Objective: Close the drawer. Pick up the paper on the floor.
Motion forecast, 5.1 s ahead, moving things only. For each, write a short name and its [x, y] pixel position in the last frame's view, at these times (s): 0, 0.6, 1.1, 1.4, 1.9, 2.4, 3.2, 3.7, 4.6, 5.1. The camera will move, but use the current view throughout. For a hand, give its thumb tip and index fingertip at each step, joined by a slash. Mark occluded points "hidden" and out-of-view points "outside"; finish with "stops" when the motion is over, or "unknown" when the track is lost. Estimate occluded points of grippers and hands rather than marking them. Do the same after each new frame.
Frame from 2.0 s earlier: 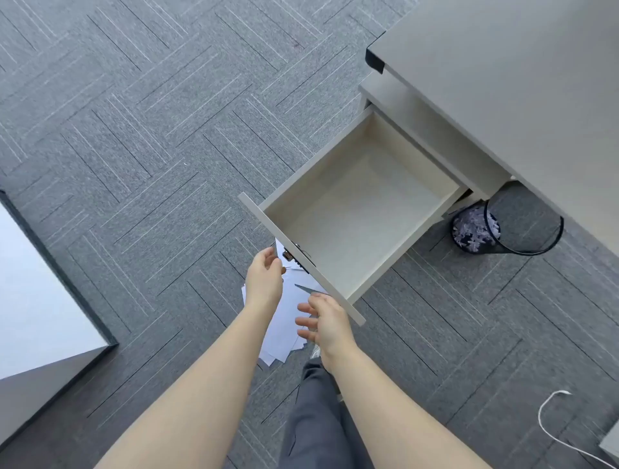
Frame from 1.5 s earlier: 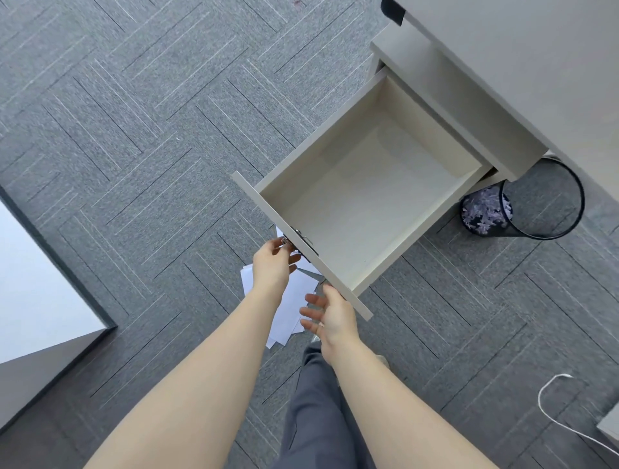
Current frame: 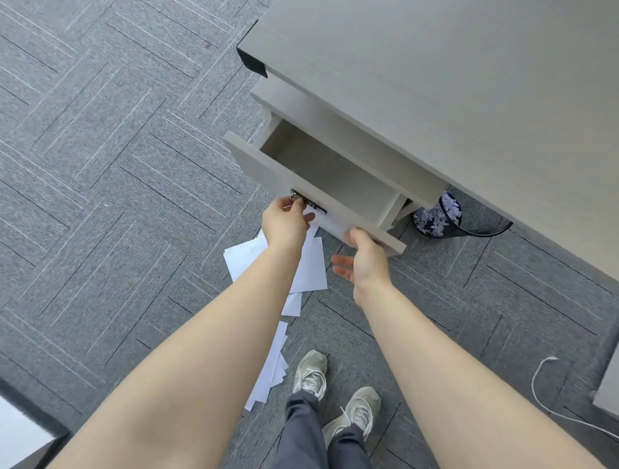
grey cabinet drawer: [321, 181] [332, 167] [335, 162] [336, 164] [336, 164] [336, 164] [336, 164] [336, 164] hidden hidden
small silver key: [294, 197] [317, 165] [321, 158] [320, 160] [322, 158] [322, 158] [322, 162] [322, 162] hidden hidden
left hand: [298, 202]/[300, 202] [321, 169]/[322, 171] [324, 163]/[325, 165] [328, 165]/[315, 170] [311, 164]/[311, 167] [326, 158]/[320, 174] [228, 226]/[232, 225] [230, 286]/[228, 286] [255, 293]/[239, 296] [251, 283]/[231, 290]
right hand: [352, 233]/[345, 233] [376, 195]/[365, 202] [381, 189]/[368, 196] [380, 190]/[366, 205] [384, 195]/[368, 198] [383, 193]/[369, 199] [269, 209]/[265, 206] [251, 259]/[243, 245] [267, 263]/[257, 240] [266, 261]/[252, 238]

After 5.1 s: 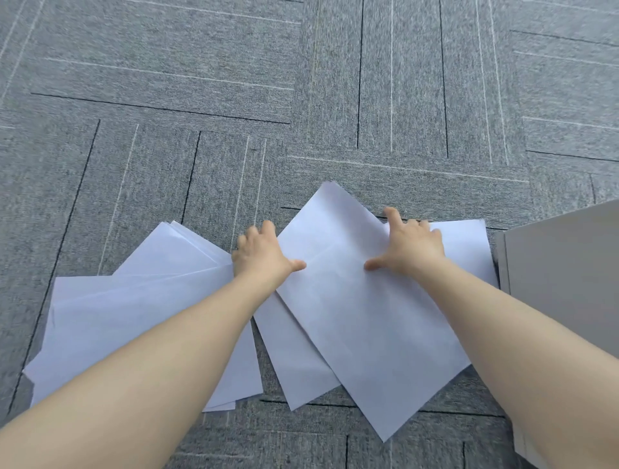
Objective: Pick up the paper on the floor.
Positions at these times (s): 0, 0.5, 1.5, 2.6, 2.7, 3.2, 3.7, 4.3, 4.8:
sheaf of white paper: [368, 300] [372, 305] [374, 316] [344, 275] [341, 276] [337, 283] [340, 283] [334, 292] [344, 320]
sheaf of white paper: [140, 324] [140, 324] [140, 324] [157, 339] [157, 338] [161, 345] [161, 359] [183, 307] [219, 248]
left hand: [304, 263]/[269, 232] [297, 281]/[284, 284] [285, 268]/[270, 244] [167, 293]/[125, 259] [167, 290]/[123, 256] [164, 286]/[134, 268] [151, 293]/[142, 286] [148, 257]/[166, 237] [155, 196]/[192, 191]
right hand: [364, 267]/[388, 214] [382, 254]/[384, 250] [367, 267]/[357, 260] [377, 246]/[374, 233] [376, 249]/[372, 236] [373, 258]/[371, 247] [373, 259]/[371, 248] [359, 267]/[355, 256] [342, 261]/[338, 249]

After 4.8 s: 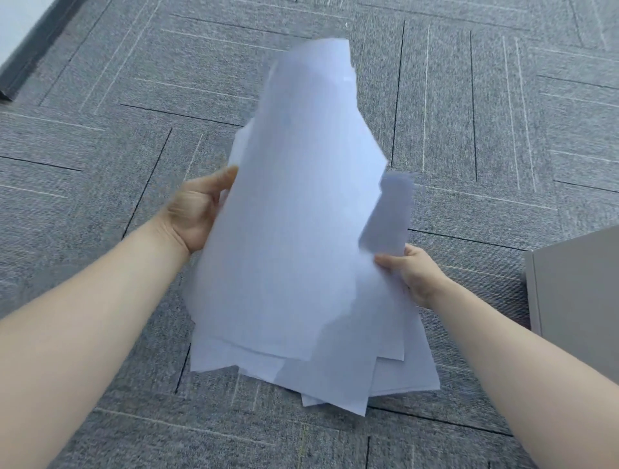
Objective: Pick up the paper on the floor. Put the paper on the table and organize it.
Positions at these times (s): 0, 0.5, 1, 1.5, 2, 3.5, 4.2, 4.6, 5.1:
sheaf of white paper: [368, 329] [385, 329] [330, 275] [327, 261] [377, 150] hidden hidden hidden hidden
sheaf of white paper: [290, 218] [313, 276] [316, 280] [326, 266] [395, 129] hidden hidden hidden hidden
left hand: [238, 177]/[263, 178] [266, 243]/[258, 231] [281, 245]/[273, 233] [289, 244]/[279, 232] [304, 144]/[288, 137] unknown
right hand: [374, 263]/[371, 252] [382, 266]/[371, 252] [394, 215]/[360, 229] [368, 252]/[364, 246] [459, 174]/[466, 162] unknown

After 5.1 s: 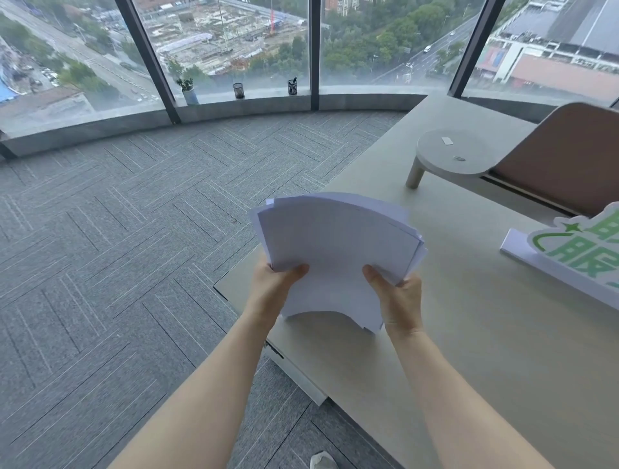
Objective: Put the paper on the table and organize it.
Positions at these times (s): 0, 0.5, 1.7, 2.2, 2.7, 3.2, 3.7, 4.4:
sheaf of white paper: [336, 256] [342, 241] [379, 259] [393, 261] [392, 261] [389, 268] stops
sheaf of white paper: [336, 259] [342, 241] [379, 259] [393, 261] [392, 261] [389, 268] stops
left hand: [307, 267]/[298, 252] [303, 247]/[297, 254] [310, 243]/[311, 229] [340, 233]/[336, 221] [332, 206]/[325, 212] [326, 202]/[327, 226] [317, 186]/[305, 219] [333, 229]/[331, 222]
right hand: [365, 270]/[371, 260] [406, 233]/[446, 201] [446, 269]/[449, 257] [454, 287]/[466, 272] [484, 249]/[481, 247] [492, 252]/[466, 268] [433, 280]/[459, 266] [463, 263]/[471, 263]

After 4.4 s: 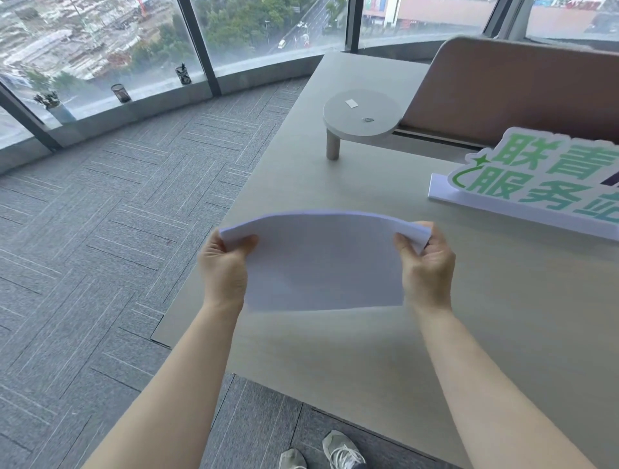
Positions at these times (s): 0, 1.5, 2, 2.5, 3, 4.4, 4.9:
sheaf of white paper: [325, 261] [319, 251] [319, 250] [325, 249] [324, 248] [301, 258] [288, 258]
sheaf of white paper: [325, 261] [319, 251] [319, 250] [325, 249] [324, 248] [301, 258] [288, 258]
left hand: [257, 239]/[250, 235] [252, 238]/[246, 217] [258, 249]/[248, 228] [266, 262]/[263, 249] [271, 270]/[270, 266] [236, 281]/[237, 266] [229, 277]/[230, 271]
right hand: [396, 234]/[403, 234] [396, 242]/[395, 221] [384, 250]/[382, 241] [388, 263]/[387, 254] [382, 266]/[379, 263] [353, 263]/[344, 267] [336, 259]/[329, 265]

